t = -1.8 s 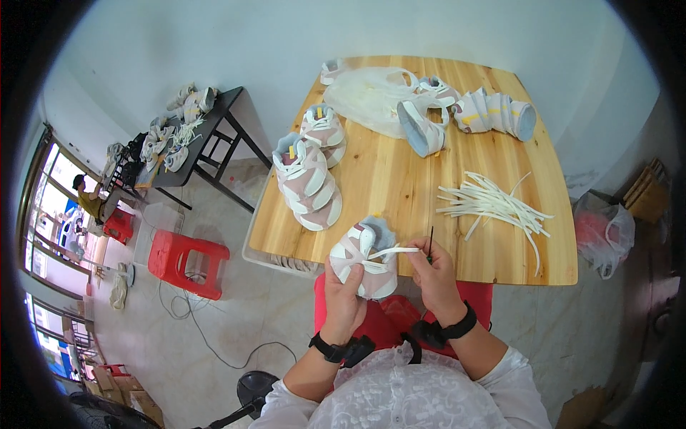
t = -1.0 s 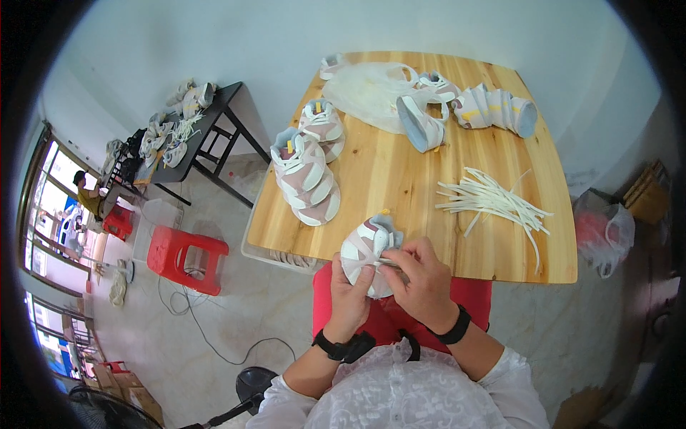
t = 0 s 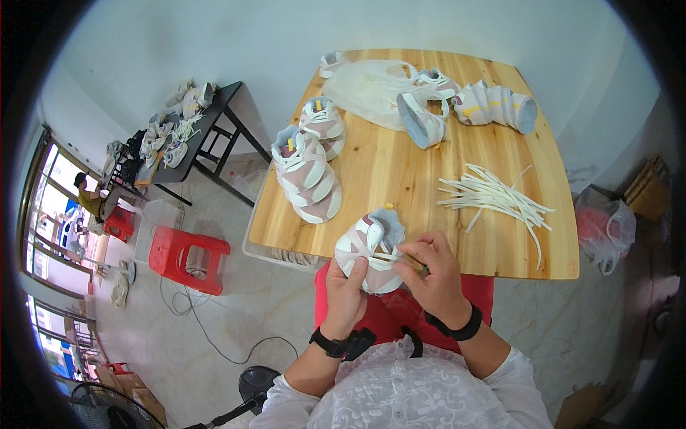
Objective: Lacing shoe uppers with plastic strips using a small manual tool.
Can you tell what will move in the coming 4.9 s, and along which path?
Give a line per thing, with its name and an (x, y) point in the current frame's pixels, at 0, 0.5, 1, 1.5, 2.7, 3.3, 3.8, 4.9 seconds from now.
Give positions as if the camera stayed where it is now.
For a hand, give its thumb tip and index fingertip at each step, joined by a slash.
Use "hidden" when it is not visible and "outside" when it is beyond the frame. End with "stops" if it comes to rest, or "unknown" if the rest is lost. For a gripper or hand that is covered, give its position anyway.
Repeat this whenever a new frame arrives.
white and pink shoe upper: (370, 250) (376, 258) (381, 258) (376, 260) (382, 262) (381, 264) (365, 251) (376, 259)
small green-handled lacing tool: (407, 260) (407, 256) (405, 256) (408, 248) (434, 263) (410, 265) (397, 277) (409, 255)
white lace strip: (384, 256) (390, 262) (388, 260) (389, 262) (408, 264) (401, 256) (382, 257) (400, 245)
left hand: (363, 259)/(360, 239) (373, 271)/(368, 248) (399, 284)/(390, 258) (392, 282)/(384, 257) (396, 286)/(390, 263) (396, 290)/(388, 262) (373, 267)/(362, 245) (379, 268)/(378, 251)
right hand: (400, 262)/(411, 250) (405, 257)/(406, 248) (402, 261)/(400, 245) (404, 250)/(407, 242) (417, 270)/(415, 258) (405, 273)/(404, 261) (397, 270)/(395, 262) (393, 260)/(399, 256)

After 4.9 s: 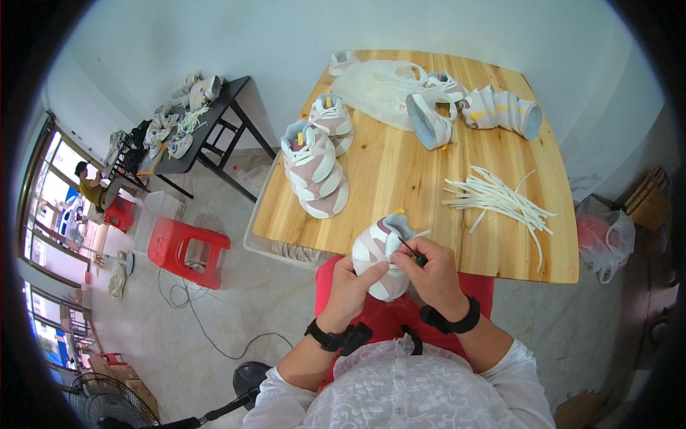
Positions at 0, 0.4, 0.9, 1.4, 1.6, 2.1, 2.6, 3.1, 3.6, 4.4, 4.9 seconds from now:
small green-handled lacing tool: (414, 253) (416, 249) (415, 256) (417, 255) (417, 257) (420, 258) (401, 266) (398, 262) (391, 262) (416, 252) (417, 245)
white lace strip: (405, 242) (402, 249) (396, 253) (397, 255) (396, 255) (395, 257) (402, 240) (403, 239) (404, 234) (392, 253) (404, 255)
right hand: (397, 257)/(404, 254) (399, 259)/(406, 254) (400, 260)/(412, 251) (399, 263)/(415, 255) (398, 267)/(414, 257) (401, 268)/(414, 258) (408, 270)/(410, 265) (402, 268)/(405, 267) (399, 263)/(403, 260) (402, 262)/(403, 245) (414, 250)/(411, 239)

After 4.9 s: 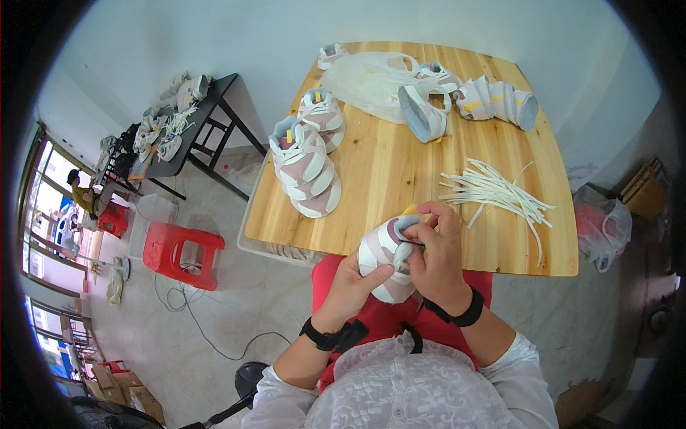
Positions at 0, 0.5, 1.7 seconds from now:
white and pink shoe upper: (388, 257) (375, 249) (369, 243)
left hand: (389, 266)/(391, 245) (370, 252)/(371, 231) (356, 239)/(361, 223)
right hand: (411, 249)/(408, 238) (415, 249)/(411, 240) (416, 256)/(417, 252)

